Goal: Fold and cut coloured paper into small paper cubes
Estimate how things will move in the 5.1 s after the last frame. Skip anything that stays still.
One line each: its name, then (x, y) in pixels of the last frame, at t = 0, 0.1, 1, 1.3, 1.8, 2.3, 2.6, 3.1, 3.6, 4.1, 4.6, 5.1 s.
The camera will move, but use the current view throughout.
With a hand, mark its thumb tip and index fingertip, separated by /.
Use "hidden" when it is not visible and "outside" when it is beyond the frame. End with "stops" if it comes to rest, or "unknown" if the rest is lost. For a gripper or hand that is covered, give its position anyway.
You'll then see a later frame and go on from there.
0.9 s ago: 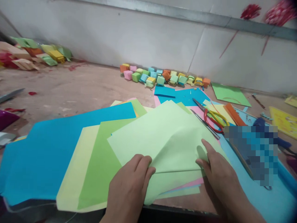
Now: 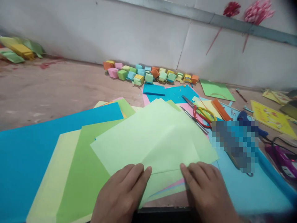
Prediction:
light green folded paper sheet: (169, 152) (170, 152) (163, 152) (165, 151) (162, 153) (162, 150) (161, 153) (163, 153) (162, 153) (166, 151) stops
slim metal craft knife: (194, 120) (194, 120) (194, 120) (194, 120) (197, 125) (203, 146) (199, 150) (204, 159) (204, 162) (203, 165) (203, 170) (199, 172)
left hand: (139, 182)/(149, 169) (139, 182)/(149, 170) (156, 184)/(165, 163) (161, 192)/(164, 160) (142, 166)/(153, 147) (140, 163)/(142, 136) (142, 166)/(139, 169) (142, 166)/(133, 172) (142, 164)/(147, 143) (171, 167)/(173, 163) (172, 170)/(183, 160) (172, 169)/(183, 159)
right hand: (190, 179)/(182, 165) (202, 177)/(193, 163) (205, 175)/(194, 161) (216, 142)/(208, 138) (215, 137)/(209, 137) (225, 158)/(215, 155) (223, 158)/(212, 157) (225, 160)/(212, 161) (220, 164)/(211, 160) (224, 162)/(210, 160) (228, 175)/(210, 168) (222, 178)/(206, 169)

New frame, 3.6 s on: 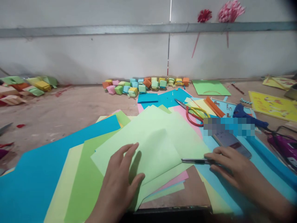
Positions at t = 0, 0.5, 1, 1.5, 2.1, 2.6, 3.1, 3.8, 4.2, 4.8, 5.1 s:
light green folded paper sheet: (155, 156) (160, 154) (163, 154) (162, 154) (164, 149) (162, 150) (159, 154) (161, 147) (160, 148) (159, 150) (155, 152)
slim metal craft knife: (199, 161) (197, 164) (197, 170) (192, 171) (193, 166) (183, 170) (183, 170) (177, 168) (177, 168) (164, 177) (165, 178)
left hand: (138, 168)/(140, 148) (165, 169)/(168, 165) (166, 171)/(177, 161) (167, 171)/(177, 161) (170, 164)/(177, 152) (170, 165)/(177, 150) (154, 171)/(162, 156) (164, 166)/(169, 150) (148, 180)/(156, 158) (149, 182)/(156, 158) (139, 186)/(151, 163)
right hand: (214, 162)/(206, 159) (218, 159)/(204, 159) (223, 172)/(204, 166) (217, 176)/(198, 168) (219, 170)/(201, 164) (200, 175)/(191, 170) (196, 170)/(202, 178) (195, 173)/(187, 167) (196, 170)/(186, 163) (185, 178)/(171, 173) (188, 178)/(173, 170)

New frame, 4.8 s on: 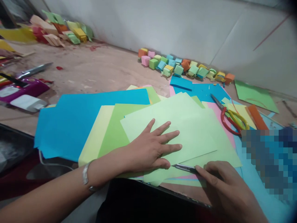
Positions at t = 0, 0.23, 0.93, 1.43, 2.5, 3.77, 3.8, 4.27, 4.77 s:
light green folded paper sheet: (188, 141) (186, 142) (186, 141) (186, 141) (192, 135) (152, 139) (152, 139) (163, 157) (170, 157)
slim metal craft knife: (187, 168) (187, 169) (176, 172) (174, 174) (209, 174) (207, 182) stops
narrow light green paper strip: hidden hidden hidden hidden hidden (209, 95) (211, 91) (223, 92) (223, 92)
left hand: (173, 167)/(182, 147) (164, 167)/(178, 150) (159, 171)/(173, 152) (159, 170)/(174, 152) (164, 150)/(171, 132) (116, 150)/(128, 143) (117, 151)/(129, 144) (141, 191)/(152, 180) unknown
right hand: (206, 178)/(194, 167) (208, 178)/(195, 165) (197, 182)/(184, 168) (192, 187)/(182, 171) (230, 189)/(217, 173) (219, 102)/(218, 106) (217, 102)/(214, 106) (183, 163)/(174, 157) (198, 157)/(187, 151)

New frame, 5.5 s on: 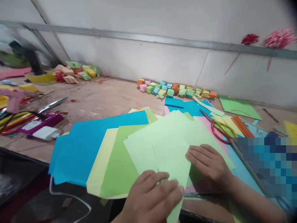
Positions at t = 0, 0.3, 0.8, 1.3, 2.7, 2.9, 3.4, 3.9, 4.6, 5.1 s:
light green folded paper sheet: (173, 166) (173, 166) (171, 155) (171, 149) (171, 142) (170, 140) (176, 139) (174, 137) (173, 142) (173, 142)
slim metal craft knife: (199, 195) (199, 195) (199, 195) (199, 195) (211, 149) (211, 151) (210, 151) (206, 156) (203, 158) (201, 161)
left hand: (175, 203)/(178, 189) (161, 175)/(168, 170) (159, 163)/(162, 161) (158, 159)/(154, 143) (181, 162)/(180, 166) (183, 159)/(184, 162) (183, 157)/(192, 159) (185, 157)/(185, 154) (184, 159)/(194, 151) (185, 159)/(193, 152)
right hand: (197, 161)/(186, 157) (194, 160)/(188, 159) (194, 154)/(190, 159) (192, 153)/(193, 160) (220, 156)/(214, 158) (220, 157)/(215, 159) (220, 161)/(207, 157) (217, 163)/(203, 159) (212, 164)/(200, 161) (205, 167)/(202, 167)

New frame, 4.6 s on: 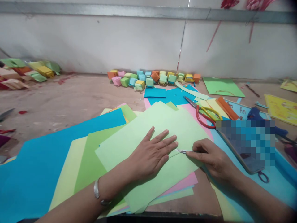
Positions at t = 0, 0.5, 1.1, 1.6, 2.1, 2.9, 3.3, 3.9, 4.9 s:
light green folded paper sheet: (155, 139) (156, 139) (158, 142) (158, 144) (157, 144) (134, 148) (108, 114) (125, 120) (175, 112)
slim metal craft knife: (186, 152) (185, 156) (179, 161) (176, 161) (176, 148) (176, 130) (191, 141) stops
small light green paper rectangle: hidden hidden hidden hidden hidden (151, 156) (144, 158) (187, 101) (187, 103)
left hand: (169, 156)/(179, 144) (169, 156)/(178, 145) (168, 156)/(176, 148) (153, 171)/(159, 158) (153, 169)/(160, 158) (126, 146)/(128, 146) (93, 111)/(97, 109) (117, 116)/(118, 113) (138, 155)/(147, 148)
right hand: (197, 155)/(185, 154) (191, 159)/(189, 159) (182, 166)/(174, 164) (181, 168)/(175, 167) unknown

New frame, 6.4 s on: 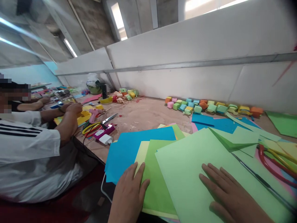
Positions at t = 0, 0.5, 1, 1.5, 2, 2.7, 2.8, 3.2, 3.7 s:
bunch of blue and yellow paper sheets: (124, 152) (124, 152) (126, 153) (131, 145) (161, 157) (163, 162) stops
left hand: (144, 177)/(144, 164) (136, 168)/(136, 157) (115, 158)/(106, 153) (129, 159)/(116, 143) (178, 198)/(182, 179) (114, 168)/(112, 164) (114, 165)/(112, 161) (118, 164)/(111, 162) (119, 164)/(114, 165)
right hand: (210, 200)/(199, 177) (210, 200)/(199, 178) (211, 200)/(199, 177) (210, 201)/(198, 178) (211, 199)/(200, 178) (180, 194)/(170, 176) (180, 193)/(170, 176) (182, 197)/(170, 177) (181, 196)/(169, 177)

